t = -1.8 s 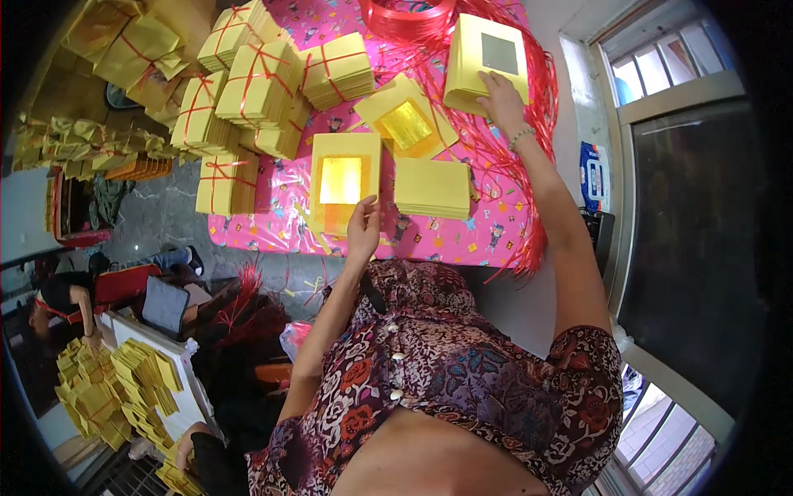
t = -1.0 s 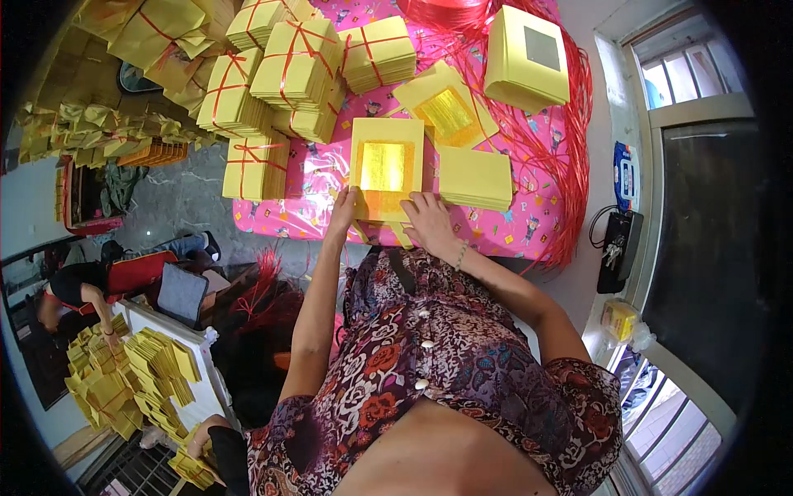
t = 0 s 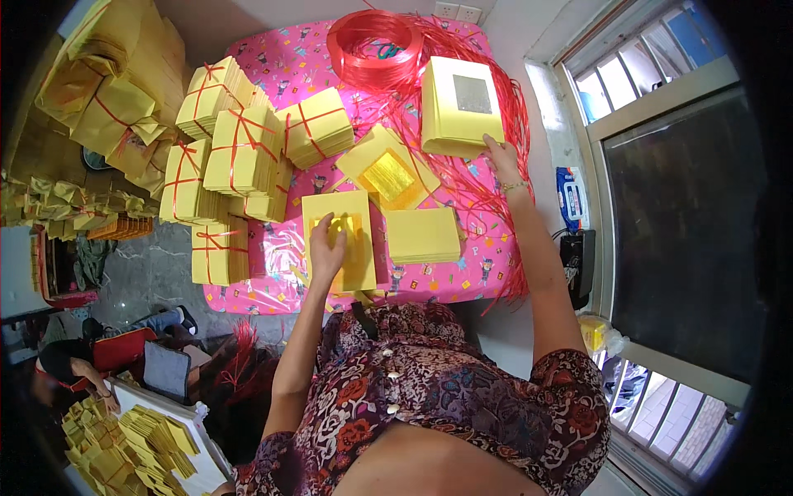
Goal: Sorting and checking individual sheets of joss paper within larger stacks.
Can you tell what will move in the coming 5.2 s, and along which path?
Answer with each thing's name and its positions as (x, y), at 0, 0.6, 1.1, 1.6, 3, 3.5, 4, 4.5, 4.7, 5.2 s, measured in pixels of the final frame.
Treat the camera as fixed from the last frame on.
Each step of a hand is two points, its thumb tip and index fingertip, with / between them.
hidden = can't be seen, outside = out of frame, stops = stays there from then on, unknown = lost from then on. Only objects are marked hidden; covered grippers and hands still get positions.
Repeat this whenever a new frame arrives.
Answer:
stack of yellow joss paper with silver foil: (467, 99) (468, 98) (464, 88) (432, 94) (342, 254) stops
left hand: (342, 232)/(330, 215) (364, 242)/(355, 222) (361, 244)/(354, 226) (347, 229)/(348, 220) (344, 295)/(311, 276) (358, 311)/(322, 273) (357, 304)/(335, 270) (357, 306)/(340, 271) (360, 306)/(344, 271) (364, 303)/(361, 286)
right hand: (484, 134)/(487, 141) (486, 131)/(491, 133) (484, 100)/(486, 101) (464, 133)/(470, 117) (396, 276)/(395, 271) (371, 243)/(367, 228) (329, 213)/(323, 203) (330, 213)/(324, 204) (335, 210)/(330, 199) (394, 290)/(388, 279)

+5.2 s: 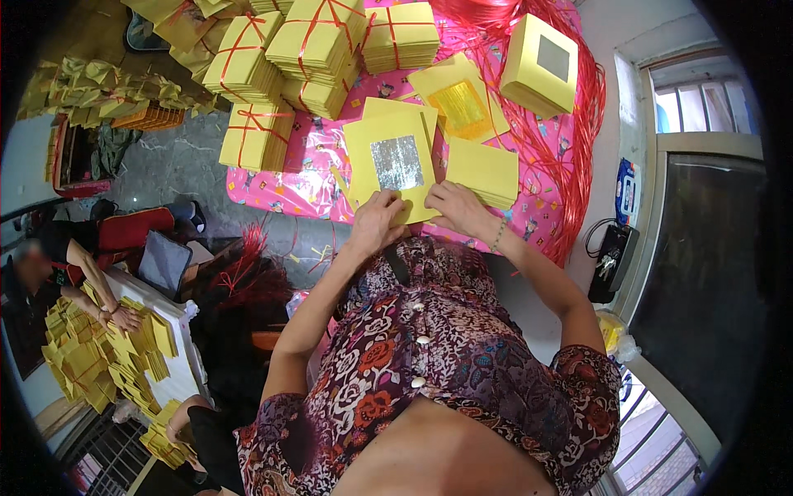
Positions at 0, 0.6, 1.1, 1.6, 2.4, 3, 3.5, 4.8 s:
left hand: (401, 227)/(403, 207) (400, 216)/(397, 210) (394, 209)/(390, 209) (395, 191)/(393, 190) (393, 173)/(396, 173) stops
right hand: (436, 222)/(433, 207) (429, 214)/(432, 204) (424, 190)/(436, 183) (422, 203)/(426, 180) (409, 183)/(412, 169) (416, 184)/(416, 174) (409, 190)/(412, 169) (414, 185)/(416, 169)

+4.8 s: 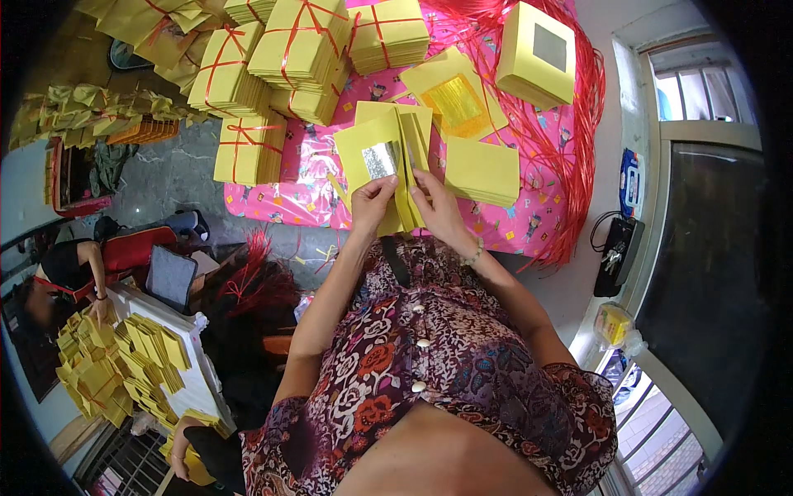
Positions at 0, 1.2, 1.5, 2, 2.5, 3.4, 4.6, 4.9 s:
left hand: (393, 178)/(397, 179) (400, 179)/(399, 177) (401, 178)/(397, 176) (393, 184)/(384, 162) (401, 181)/(393, 181) (397, 191)/(388, 164) (355, 176)/(352, 177) (356, 176)/(347, 172)
right hand: (413, 190)/(415, 172) (414, 189)/(414, 172) (409, 195)/(408, 179) (428, 202)/(434, 181) (413, 208)/(413, 193) (418, 180)/(421, 181) (414, 158)/(425, 158) (411, 156)/(426, 159)

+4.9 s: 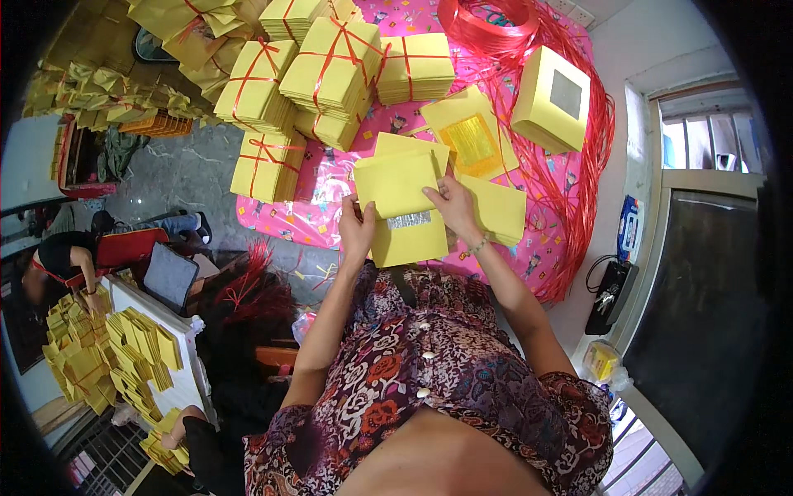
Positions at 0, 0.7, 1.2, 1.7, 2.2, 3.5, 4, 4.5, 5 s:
thin batch of silver-foil joss paper sheets: (396, 185) (397, 184) (396, 183) (396, 181) (398, 177) (396, 179) (477, 191) (487, 208) (493, 206)
left hand: (370, 203)/(362, 198) (371, 202)/(352, 188) (363, 200)/(357, 188) (394, 209)/(382, 195) (394, 209)/(381, 196) (367, 202)/(351, 191) (447, 202)/(440, 177) (454, 217)/(457, 189) (413, 224)/(417, 212)
right hand: (426, 190)/(438, 194) (424, 188)/(439, 195) (424, 190)/(438, 195) (426, 185)/(439, 185) (405, 211)/(412, 208) (396, 218)/(400, 197) (491, 201)/(507, 183) (498, 218)/(516, 204) (491, 217)/(500, 206)

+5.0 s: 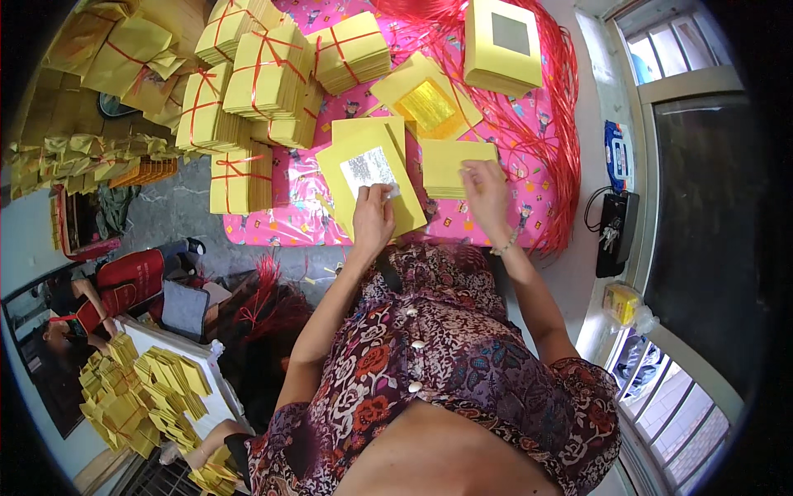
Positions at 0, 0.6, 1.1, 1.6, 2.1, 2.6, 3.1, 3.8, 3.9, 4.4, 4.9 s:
right hand: (463, 176)/(470, 162) (409, 206)/(413, 195) (400, 217)/(399, 200) (405, 208)/(405, 190) stops

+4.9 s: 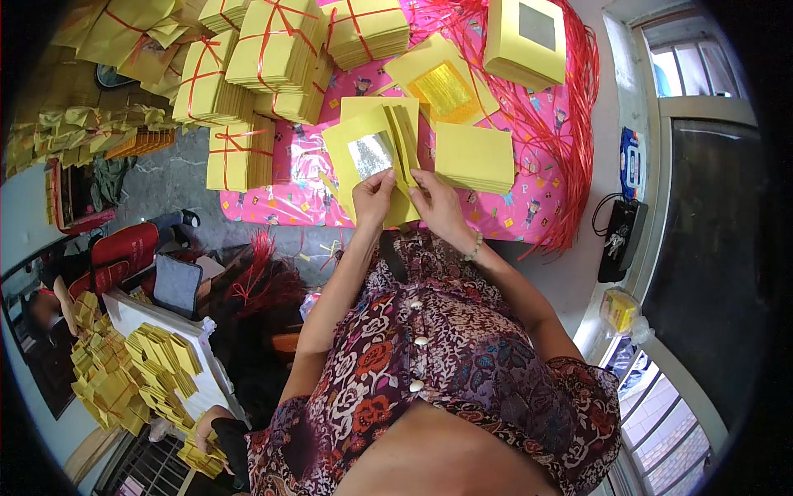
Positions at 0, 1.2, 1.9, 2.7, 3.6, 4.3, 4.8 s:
left hand: (393, 172)/(394, 172) (394, 173)/(395, 172) (394, 171)/(394, 171) (392, 172)/(396, 173) (343, 197)/(350, 172) (353, 178)/(350, 173) (353, 165)/(330, 151)
right hand: (414, 191)/(416, 173) (414, 189)/(416, 172) (405, 199)/(405, 181) (408, 196)/(408, 178) (422, 175)/(420, 172) (413, 162)/(408, 149) (404, 145)/(418, 143)

